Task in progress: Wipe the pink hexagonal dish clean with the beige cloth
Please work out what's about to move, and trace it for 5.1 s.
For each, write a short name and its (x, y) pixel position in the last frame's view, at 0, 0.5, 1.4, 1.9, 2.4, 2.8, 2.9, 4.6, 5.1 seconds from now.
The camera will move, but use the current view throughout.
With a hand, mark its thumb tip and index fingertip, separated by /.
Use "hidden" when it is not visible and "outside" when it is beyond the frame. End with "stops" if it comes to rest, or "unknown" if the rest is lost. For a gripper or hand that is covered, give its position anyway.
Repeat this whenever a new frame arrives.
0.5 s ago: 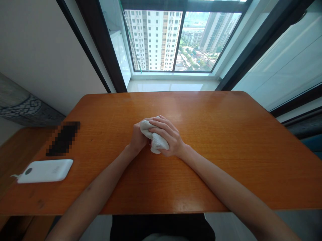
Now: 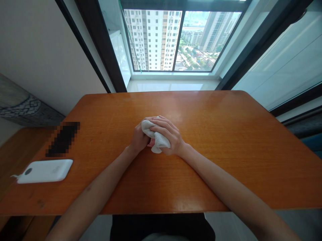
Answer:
left hand: (154, 127)/(156, 121) (154, 127)/(155, 124) (154, 129)/(155, 127) (155, 128)/(157, 123) (154, 127)/(153, 131) (155, 127)/(157, 124) (155, 127)/(156, 124) (153, 127)/(155, 121) (152, 126)/(155, 127)
right hand: (156, 148)/(150, 129) (151, 149)/(145, 132) (152, 151)/(145, 135) (153, 145)/(148, 131) (153, 146)/(147, 131) (152, 145)/(148, 131) (152, 144)/(148, 131) (151, 146)/(146, 132) (151, 147)/(145, 132)

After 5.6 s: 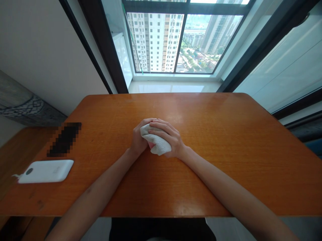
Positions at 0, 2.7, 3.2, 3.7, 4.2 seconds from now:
beige cloth: (157, 142) (158, 143) (159, 149) (159, 145) (159, 145)
left hand: (154, 128)/(156, 122) (155, 129)/(156, 124) (156, 128)/(154, 134) (155, 130)/(157, 127) (157, 129)/(158, 127)
right hand: (153, 148)/(148, 133) (152, 152)/(149, 133) (152, 157)/(147, 140) (152, 155)/(149, 135) (153, 154)/(150, 135)

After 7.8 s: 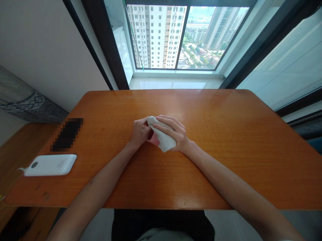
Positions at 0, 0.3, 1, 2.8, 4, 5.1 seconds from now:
pink hexagonal dish: (154, 137) (153, 139) hidden (141, 121) (151, 118) (152, 116)
beige cloth: (163, 137) (161, 140) (156, 144) (159, 128) (158, 118) hidden
left hand: (153, 124)/(150, 130) (156, 126)/(157, 124) (160, 125)/(157, 124) (146, 118)/(141, 123) (150, 114)/(150, 115) (145, 114)/(144, 112)
right hand: (158, 144)/(154, 127) (154, 145)/(150, 131) (153, 150)/(145, 138) (158, 133)/(152, 126) (158, 126)/(157, 108) unknown

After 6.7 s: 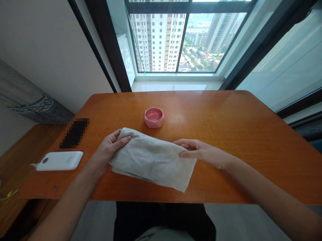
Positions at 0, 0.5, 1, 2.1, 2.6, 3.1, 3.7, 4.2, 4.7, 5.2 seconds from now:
pink hexagonal dish: (154, 118) (154, 118) (154, 118) (154, 118) (154, 118) (154, 118) (154, 118) (154, 118) (154, 118) (184, 116)
beige cloth: (153, 159) (150, 153) (165, 150) (156, 149) stops
left hand: (135, 138)/(132, 136) (130, 145)/(126, 138) (182, 160)/(185, 142) (158, 158)/(158, 137) (129, 106)/(136, 105) (132, 104)/(141, 105) (143, 109)/(147, 108) (145, 111)/(148, 109) (147, 114)/(149, 111) (144, 114)/(147, 111)
right hand: (179, 156)/(172, 148) (173, 174)/(164, 162) (177, 185)/(171, 167) (160, 159)/(159, 142) (190, 105)/(175, 106) (190, 107)/(174, 106) (188, 108)/(173, 107) (188, 107)/(173, 107) (180, 105)/(167, 105) (139, 119)/(143, 105)

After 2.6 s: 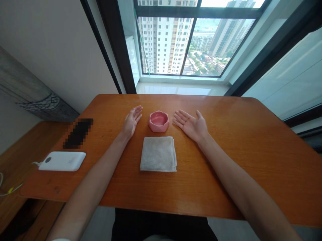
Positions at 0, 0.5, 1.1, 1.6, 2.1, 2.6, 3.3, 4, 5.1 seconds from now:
pink hexagonal dish: (159, 122) (159, 122) (159, 122) (159, 122) (159, 122) (189, 121) (226, 120) (242, 121) (242, 121)
beige cloth: (159, 154) (159, 154) (159, 154) (159, 154) (159, 154) (159, 154) (159, 154) (159, 154) (268, 157)
left hand: (134, 108)/(141, 107) (137, 106)/(146, 108) (148, 112)/(151, 111) (150, 114)/(152, 112) (151, 117)/(153, 114) (148, 117)/(151, 114) (149, 117)/(153, 116) stops
right hand: (196, 110)/(180, 111) (195, 112)/(179, 110) (193, 113)/(178, 111) (193, 112)/(178, 111) (186, 110)/(172, 109) (143, 122)/(148, 108) (219, 113)/(225, 105) (153, 152)/(156, 129) (242, 153)/(257, 137)

